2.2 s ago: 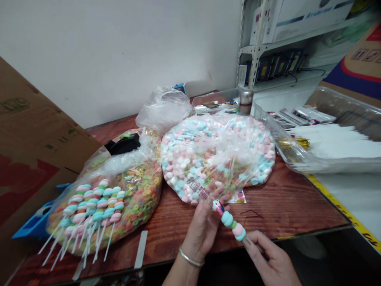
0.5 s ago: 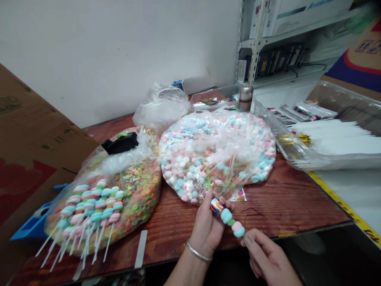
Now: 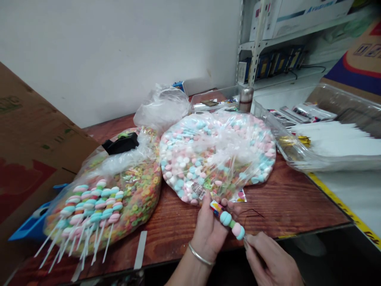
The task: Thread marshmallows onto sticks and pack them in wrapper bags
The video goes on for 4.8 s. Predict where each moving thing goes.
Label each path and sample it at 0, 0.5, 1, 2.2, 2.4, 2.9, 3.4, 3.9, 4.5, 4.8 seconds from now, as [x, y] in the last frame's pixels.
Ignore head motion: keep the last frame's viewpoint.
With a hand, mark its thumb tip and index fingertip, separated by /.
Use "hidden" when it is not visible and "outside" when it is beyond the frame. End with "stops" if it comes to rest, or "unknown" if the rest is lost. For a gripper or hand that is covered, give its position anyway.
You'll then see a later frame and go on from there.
pastel marshmallow skewer: [227, 220] [229, 219] [230, 222] [230, 213] [231, 212] [229, 214] stops
clear printed wrapper bag: [206, 197] [209, 199] [210, 198] [218, 192] [215, 188] [212, 190] stops
left hand: [208, 190]/[218, 200] [214, 191]/[219, 193] [215, 192]/[220, 195] [222, 198]/[230, 199] [211, 193]/[222, 188] [214, 182]/[217, 182] [214, 184]/[218, 185] [218, 186]/[222, 188] [214, 186]/[222, 189] [217, 187]/[221, 191]
right hand: [250, 247]/[244, 248] [245, 238]/[246, 252] [247, 235]/[248, 251] [248, 239]/[245, 250] [252, 234]/[247, 248] [250, 240]/[245, 250] [249, 237]/[246, 247] [245, 248]/[238, 244] [245, 232]/[245, 248] [246, 243]/[244, 245]

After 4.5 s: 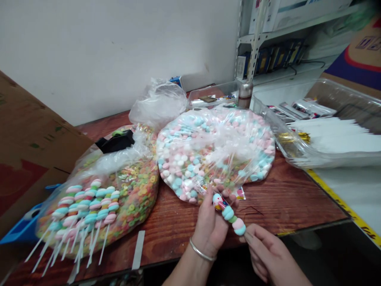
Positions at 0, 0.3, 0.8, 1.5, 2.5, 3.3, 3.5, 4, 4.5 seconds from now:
pastel marshmallow skewer: [229, 215] [230, 215] [232, 213] [228, 209] [223, 207] [225, 194] [227, 192] [218, 197] [207, 205]
clear printed wrapper bag: [210, 192] [212, 191] [215, 190] [220, 196] [215, 198] [224, 191] [225, 189] [216, 195] [206, 203]
left hand: [213, 185]/[221, 188] [216, 186]/[220, 190] [222, 189]/[230, 197] [224, 191]/[231, 189] [213, 185]/[217, 183] [237, 204]/[234, 200] [235, 214]/[227, 204] [233, 226]/[237, 230] [223, 216]/[222, 214]
right hand: [245, 231]/[244, 247] [246, 242]/[243, 244] [248, 229]/[246, 246] [241, 222]/[239, 237] [243, 233]/[239, 243] [243, 221]/[236, 222] [244, 222]/[239, 228] [238, 223]/[232, 206] [229, 231]/[219, 220]

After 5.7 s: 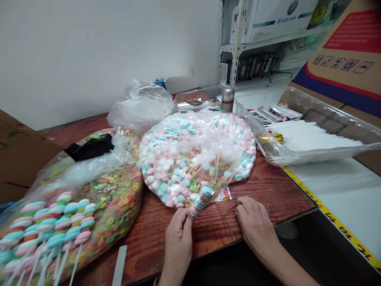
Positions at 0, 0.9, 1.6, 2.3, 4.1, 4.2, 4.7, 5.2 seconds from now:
pastel marshmallow skewer: [200, 203] [218, 192] [217, 192] [219, 215] hidden hidden hidden hidden
clear printed wrapper bag: [201, 201] [219, 189] [218, 189] [218, 214] hidden hidden hidden hidden
thin twist tie: [235, 207] [214, 209] [213, 210] [226, 221] hidden hidden hidden hidden
clear printed wrapper bag: [223, 194] [223, 194] [223, 194] [223, 194] [223, 194] [223, 196] [228, 204] [222, 215]
left hand: [193, 214]/[198, 217] [211, 208]/[212, 210] [211, 211]/[218, 211] [199, 228]/[222, 221] [219, 255]/[222, 251] [229, 252]/[232, 248] [224, 204]/[236, 205] [226, 210]/[223, 207]
right hand: [241, 210]/[239, 215] [216, 213]/[216, 220] [218, 213]/[216, 220] [227, 224]/[229, 235] [231, 201]/[227, 199] [230, 200]/[226, 197] [248, 214]/[236, 212] [235, 215]/[235, 221]

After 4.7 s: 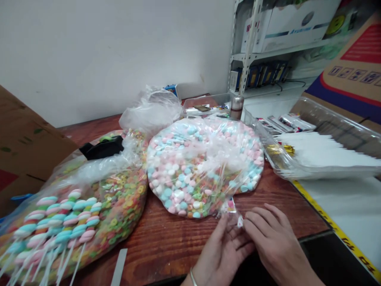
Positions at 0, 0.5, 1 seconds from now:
clear printed wrapper bag: [232, 216] [227, 230] [202, 232]
left hand: [228, 216]/[241, 218] [230, 224]/[227, 220] [204, 217]/[206, 217]
right hand: [254, 230]/[241, 226] [240, 230]/[239, 236] [246, 257]/[235, 230]

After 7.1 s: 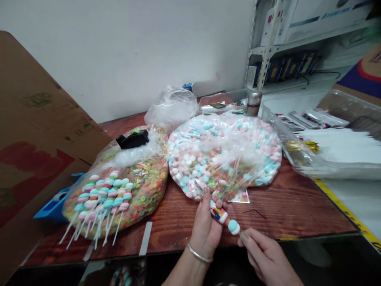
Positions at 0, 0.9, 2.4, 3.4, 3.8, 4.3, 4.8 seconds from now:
clear printed wrapper bag: [211, 203] [212, 202] [219, 195] [214, 192] [236, 206] [250, 203] [236, 191]
pastel marshmallow skewer: [222, 215] [216, 207] [221, 196] [215, 194] [234, 207] [249, 203] [235, 193]
thin twist tie: [255, 211] [255, 211] [255, 211] [255, 211] [264, 207] [236, 213] [230, 207]
left hand: [209, 189]/[213, 190] [212, 191]/[217, 192] [238, 204]/[245, 204] [225, 208]/[228, 211] [220, 213]/[231, 213] [228, 217]/[236, 206] [233, 206]/[235, 208]
right hand: [241, 235]/[240, 250] [239, 238]/[239, 248] [242, 210]/[238, 216] [254, 217]/[252, 218] [264, 209]/[264, 215] [239, 220]/[237, 223] [236, 210]/[235, 208]

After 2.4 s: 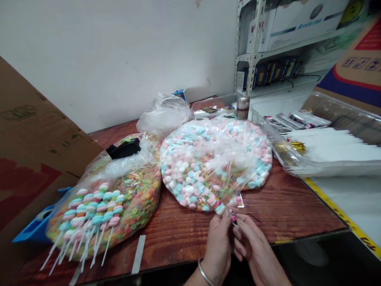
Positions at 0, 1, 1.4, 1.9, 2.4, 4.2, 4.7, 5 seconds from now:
clear printed wrapper bag: [213, 202] [208, 200] [230, 213] [243, 208] [229, 197] [236, 218] hidden hidden
pastel marshmallow skewer: [214, 203] [208, 202] [228, 214] [242, 209] [228, 199] [237, 218] hidden hidden
thin twist tie: [251, 215] [251, 215] [258, 211] [229, 220] [223, 214] [245, 216] hidden hidden
left hand: [232, 210]/[240, 210] [219, 216]/[222, 219] [215, 221]/[225, 221] [223, 225]/[229, 213] [227, 213]/[229, 215] [226, 238]/[244, 236] unknown
right hand: [236, 217]/[233, 223] [248, 222]/[247, 224] [258, 213]/[258, 219] [233, 227]/[231, 231] [230, 217]/[229, 215] [244, 220]/[249, 232] [235, 215]/[232, 207] [242, 205]/[241, 210]

